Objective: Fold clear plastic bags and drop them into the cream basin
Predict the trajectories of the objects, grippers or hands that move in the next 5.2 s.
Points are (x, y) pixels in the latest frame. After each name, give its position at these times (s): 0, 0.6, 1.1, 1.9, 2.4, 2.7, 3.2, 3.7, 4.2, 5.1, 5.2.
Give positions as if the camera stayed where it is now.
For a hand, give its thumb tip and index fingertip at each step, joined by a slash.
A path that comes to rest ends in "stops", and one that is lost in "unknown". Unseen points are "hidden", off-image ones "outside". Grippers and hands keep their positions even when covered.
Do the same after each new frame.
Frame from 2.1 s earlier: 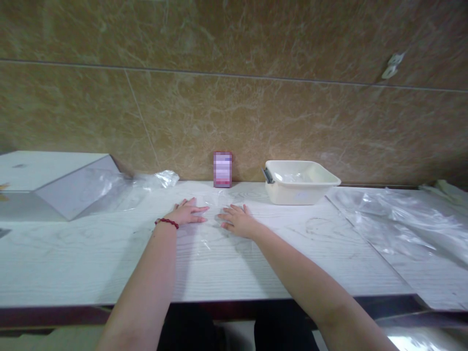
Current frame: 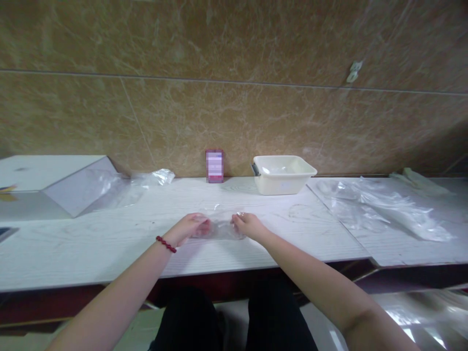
clear plastic bag: (218, 224) (218, 221) (217, 219) (226, 218) (220, 219) (217, 218) (221, 217) (223, 218) (224, 221) (220, 207) (219, 204)
left hand: (211, 218)/(211, 223) (205, 209)/(205, 211) (204, 210)/(202, 205) (222, 225)/(222, 213) (216, 225)/(219, 214) (213, 216)/(215, 206) (215, 225)/(216, 207) (212, 222)/(211, 206) (223, 238)/(228, 219) (214, 197)/(220, 196) (214, 200)/(218, 196)
right hand: (234, 216)/(232, 225) (235, 207)/(237, 209) (232, 205)/(235, 206) (234, 200)/(237, 198) (220, 218)/(220, 209) (217, 224)/(221, 209) (221, 229)/(226, 209) (236, 232)/(233, 219) (235, 231)/(235, 232) (233, 201)/(232, 200) (233, 200)/(232, 199)

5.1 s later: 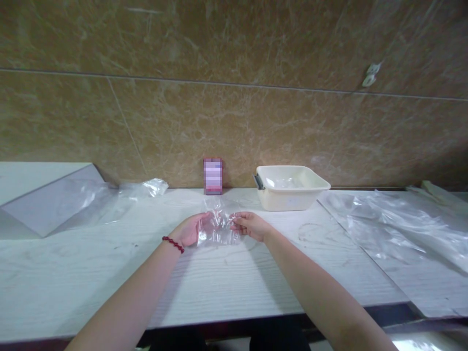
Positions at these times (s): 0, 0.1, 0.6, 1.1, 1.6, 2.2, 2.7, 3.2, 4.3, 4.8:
clear plastic bag: (218, 226) (217, 223) (220, 223) (221, 224) (223, 222) (224, 214) (225, 218) (226, 220) (227, 231) (218, 232)
left hand: (211, 214)/(217, 212) (211, 218)/(216, 212) (210, 218)/(215, 211) (208, 216)/(206, 214) (209, 215)/(212, 209) (211, 216)/(212, 204) (213, 224)/(216, 210) (212, 228)/(217, 212) (214, 221)/(216, 217) (215, 223)/(219, 218)
right hand: (234, 219)/(232, 218) (233, 218)/(232, 217) (235, 216)/(231, 212) (238, 216)/(236, 215) (241, 215)/(240, 215) (233, 221)/(237, 202) (233, 219)/(235, 205) (237, 221)/(234, 216) (240, 211)/(240, 212) (221, 236)/(214, 225)

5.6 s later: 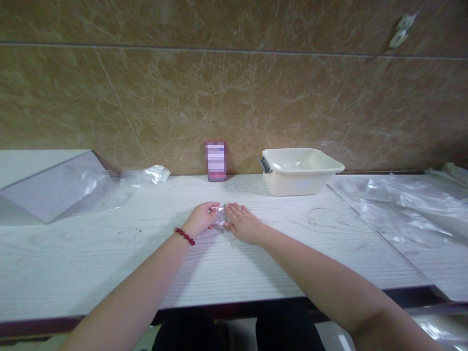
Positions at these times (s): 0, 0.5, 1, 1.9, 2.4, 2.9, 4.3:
clear plastic bag: (221, 216) (222, 218) (219, 216) (228, 220) (228, 218) (231, 217) (227, 219)
left hand: (217, 210)/(220, 206) (220, 206)/(224, 197) (240, 214)/(243, 205) (233, 216)/(225, 206) (230, 221)/(223, 206) (221, 225)/(217, 206) (219, 216)/(219, 215)
right hand: (225, 224)/(226, 208) (227, 224)/(227, 208) (231, 232)/(225, 213) (230, 222)/(226, 208) (233, 225)/(233, 208) (244, 227)/(242, 208) (233, 214)/(234, 211)

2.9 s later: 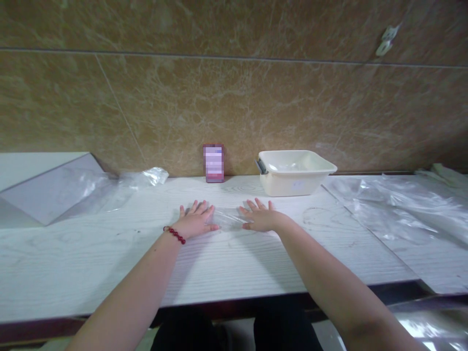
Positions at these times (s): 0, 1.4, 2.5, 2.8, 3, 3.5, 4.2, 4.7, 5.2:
clear plastic bag: (228, 217) (224, 219) (225, 224) (224, 224) (226, 230) (228, 214) (231, 216) (244, 194) (281, 159)
left hand: (219, 225)/(215, 207) (217, 217)/(217, 215) (214, 204)/(221, 204) (214, 201)/(221, 198) (220, 206)/(225, 204) (223, 206)/(223, 202) (225, 204)/(224, 206) stops
right hand: (241, 227)/(239, 208) (231, 214)/(231, 212) (226, 217)/(230, 219) (226, 218)/(228, 220) (226, 222)/(228, 226) (230, 204)/(229, 207) (232, 204)/(232, 208) (252, 183)/(251, 185) (281, 152)/(281, 152)

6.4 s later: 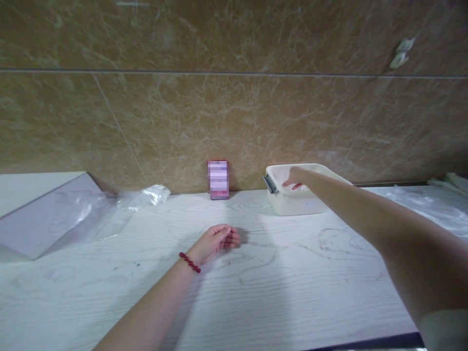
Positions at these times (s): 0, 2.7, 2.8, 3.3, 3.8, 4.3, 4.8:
clear plastic bag: hidden (290, 188) (291, 188) (296, 186) (301, 184) stops
left hand: (232, 228)/(236, 233) (233, 230)/(237, 234) (234, 231)/(237, 234) (232, 230)/(236, 235) (233, 233)/(235, 237) (167, 211)/(169, 209) unknown

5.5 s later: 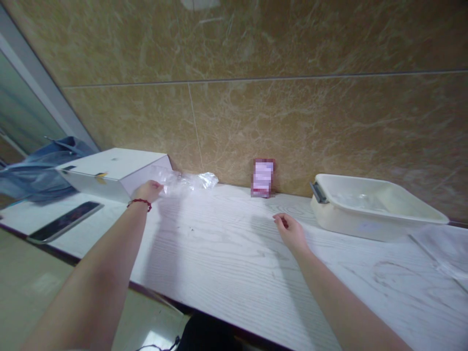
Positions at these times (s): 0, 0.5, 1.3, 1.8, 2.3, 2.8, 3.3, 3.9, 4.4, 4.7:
clear plastic bag: (165, 183) (164, 184) (270, 257) hidden hidden hidden (317, 270) (334, 318) (310, 315) (306, 306)
left hand: (164, 187)/(161, 190) (163, 167)/(160, 165) (234, 197)/(241, 194) (243, 215)/(233, 195) (280, 234)/(280, 234) (260, 238)/(260, 229) (260, 183)/(257, 186) (263, 234)/(267, 219) (258, 284)/(273, 281) (248, 257)/(258, 255)
right hand: (277, 218)/(274, 220) (278, 219)/(274, 220) (250, 243)/(271, 215) (301, 227)/(295, 225) (321, 256)/(320, 249) (311, 211)/(312, 216) (303, 185)/(299, 193) (306, 215)/(299, 216) (305, 305)/(296, 299) (304, 303)/(294, 298)

